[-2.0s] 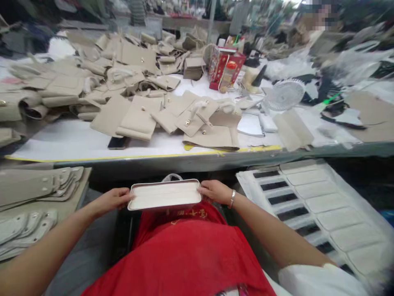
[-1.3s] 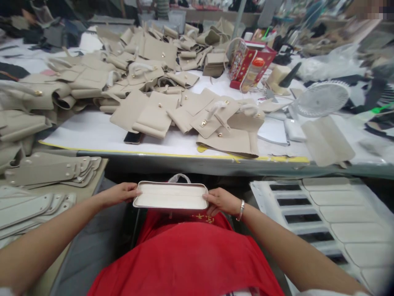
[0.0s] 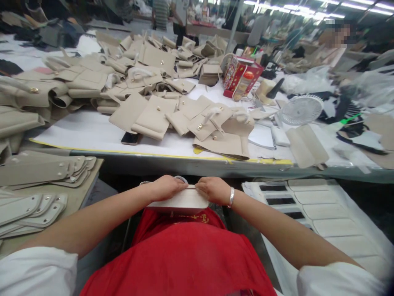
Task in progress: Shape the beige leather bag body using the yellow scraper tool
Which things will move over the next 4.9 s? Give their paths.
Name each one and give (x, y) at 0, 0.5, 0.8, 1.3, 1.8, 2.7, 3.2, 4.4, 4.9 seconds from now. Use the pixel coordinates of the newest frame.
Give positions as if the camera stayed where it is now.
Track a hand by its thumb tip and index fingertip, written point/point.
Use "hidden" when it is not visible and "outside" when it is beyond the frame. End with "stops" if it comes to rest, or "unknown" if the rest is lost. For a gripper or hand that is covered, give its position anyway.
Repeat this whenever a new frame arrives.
beige leather bag body: (177, 199) (164, 188) (159, 184) (163, 191) (166, 208) (170, 198) (166, 193) (145, 193) (145, 193)
left hand: (182, 190)/(188, 189) (160, 187)/(172, 186) (148, 187)/(160, 186) (145, 190)/(154, 185) (175, 210)/(177, 208) (176, 204)/(174, 206) (176, 202)/(173, 203) (151, 200)/(148, 201) (142, 198)/(144, 200)
right hand: (197, 189)/(197, 190) (181, 186)/(186, 183) (166, 185)/(171, 182) (185, 185)/(189, 183) (199, 213)/(197, 211) (198, 203)/(204, 201) (195, 202)/(191, 217) (165, 199)/(157, 208) (147, 207)/(144, 207)

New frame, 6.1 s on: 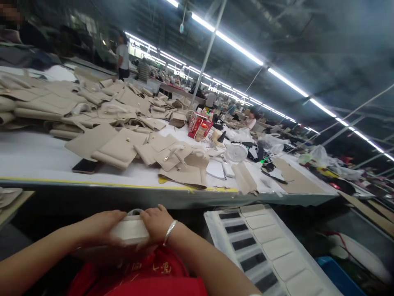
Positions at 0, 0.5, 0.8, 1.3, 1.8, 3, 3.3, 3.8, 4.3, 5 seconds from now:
beige leather bag body: (126, 232) (142, 205) (142, 205) (142, 205) (127, 229) (127, 221) (126, 220) (129, 218) (128, 217) (132, 228)
yellow scraper tool: (163, 180) (163, 180) (172, 184) (181, 205) (179, 228) (174, 225) (171, 222) (171, 226) (171, 226) (155, 212)
left hand: (124, 237)/(130, 215) (167, 192)/(167, 181) (168, 188)/(170, 187) (189, 223)/(188, 222) (155, 214)/(158, 216) (157, 228)/(165, 222) (157, 217)/(161, 214) (163, 204)/(163, 207) (159, 207)/(154, 218) (130, 223)/(134, 209)
right hand: (142, 237)/(143, 211) (178, 183)/(178, 178) (178, 177)/(177, 178) (182, 188)/(180, 194) (175, 218)/(173, 221) (171, 208)/(171, 218) (166, 207)/(169, 214) (162, 206)/(167, 211) (158, 208)/(164, 213) (141, 204)/(151, 204)

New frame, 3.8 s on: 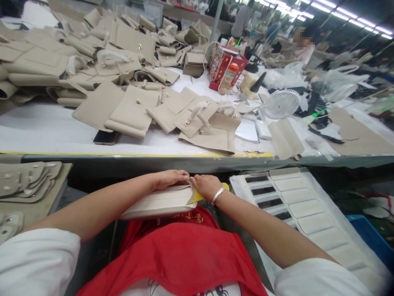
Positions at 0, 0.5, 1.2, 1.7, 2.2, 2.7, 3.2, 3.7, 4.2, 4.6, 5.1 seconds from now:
beige leather bag body: (158, 202) (158, 199) (164, 209) (162, 216) (174, 212) (176, 206) (171, 198) (168, 203) (172, 216) (171, 222) (162, 213)
yellow scraper tool: (200, 193) (200, 194) (183, 182) (224, 196) (213, 185) (205, 195) (204, 192) (202, 189) (204, 193) (207, 192) (213, 220)
left hand: (191, 178)/(191, 180) (187, 181)/(183, 190) (160, 199)/(162, 182) (195, 219)/(192, 182) (190, 202)/(199, 186) (194, 198)/(198, 195) (192, 195)/(196, 191) (195, 193)/(197, 189) (193, 194)/(197, 191) (190, 211)/(193, 182) (192, 207)/(193, 183)
right hand: (190, 179)/(195, 182) (186, 181)/(192, 184) (168, 178)/(178, 176) (216, 198)/(221, 200) (215, 189)/(212, 185) (199, 194)/(202, 201) (196, 191)/(196, 194) (191, 189)/(194, 188) (195, 201)/(199, 201) (201, 197)/(203, 199) (211, 217)/(209, 225)

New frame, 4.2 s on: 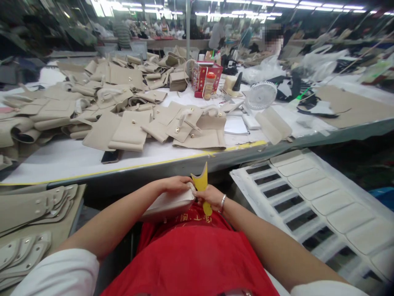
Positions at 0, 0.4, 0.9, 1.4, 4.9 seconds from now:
beige leather bag body: (166, 202) (163, 204) (158, 201) stops
yellow scraper tool: (203, 188) (205, 186) (214, 210) (204, 203) hidden
left hand: (189, 188)/(194, 187) (188, 203)/(189, 179) (191, 201)/(189, 179) (182, 202)/(191, 178) (189, 206)/(184, 184)
right hand: (192, 194)/(195, 193) (196, 189)/(199, 191) (207, 204)/(208, 213) (198, 199)/(199, 206) unknown

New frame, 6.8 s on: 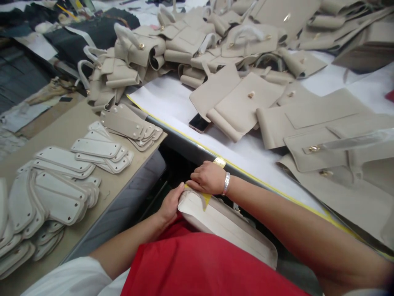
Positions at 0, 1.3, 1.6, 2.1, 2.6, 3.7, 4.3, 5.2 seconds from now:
beige leather bag body: (227, 229) (215, 219) (216, 219) (224, 226) (225, 227) (226, 225) (226, 225) (228, 227)
yellow scraper tool: (208, 187) outside (245, 268) (181, 231) (177, 226) hidden (260, 170) (260, 170)
left hand: (183, 185)/(192, 191) (194, 198)/(197, 191) (181, 186)/(197, 192) (171, 178)/(195, 187) (178, 179)/(197, 185) (213, 196)/(212, 191) (194, 201)/(198, 192) (206, 250)/(223, 211)
right hand: (187, 185)/(197, 183) outside outside/(235, 272) (171, 239)/(175, 237) (172, 227)/(172, 221) unknown

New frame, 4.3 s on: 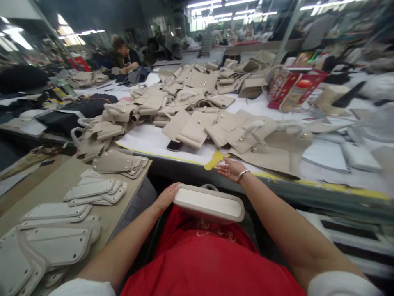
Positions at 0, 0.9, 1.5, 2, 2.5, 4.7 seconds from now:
beige leather bag body: (209, 204) (210, 204) (203, 204) (201, 201) (200, 202) (205, 204)
left hand: (178, 189)/(181, 186) (197, 220)/(201, 191) (217, 221)/(218, 196) (223, 220)/(226, 196) (231, 225)/(236, 202) unknown
right hand: (221, 159)/(221, 164) (221, 228)/(221, 195) (228, 226)/(224, 197) (225, 223)/(225, 196) (237, 219)/(239, 200) (256, 194)/(255, 195)

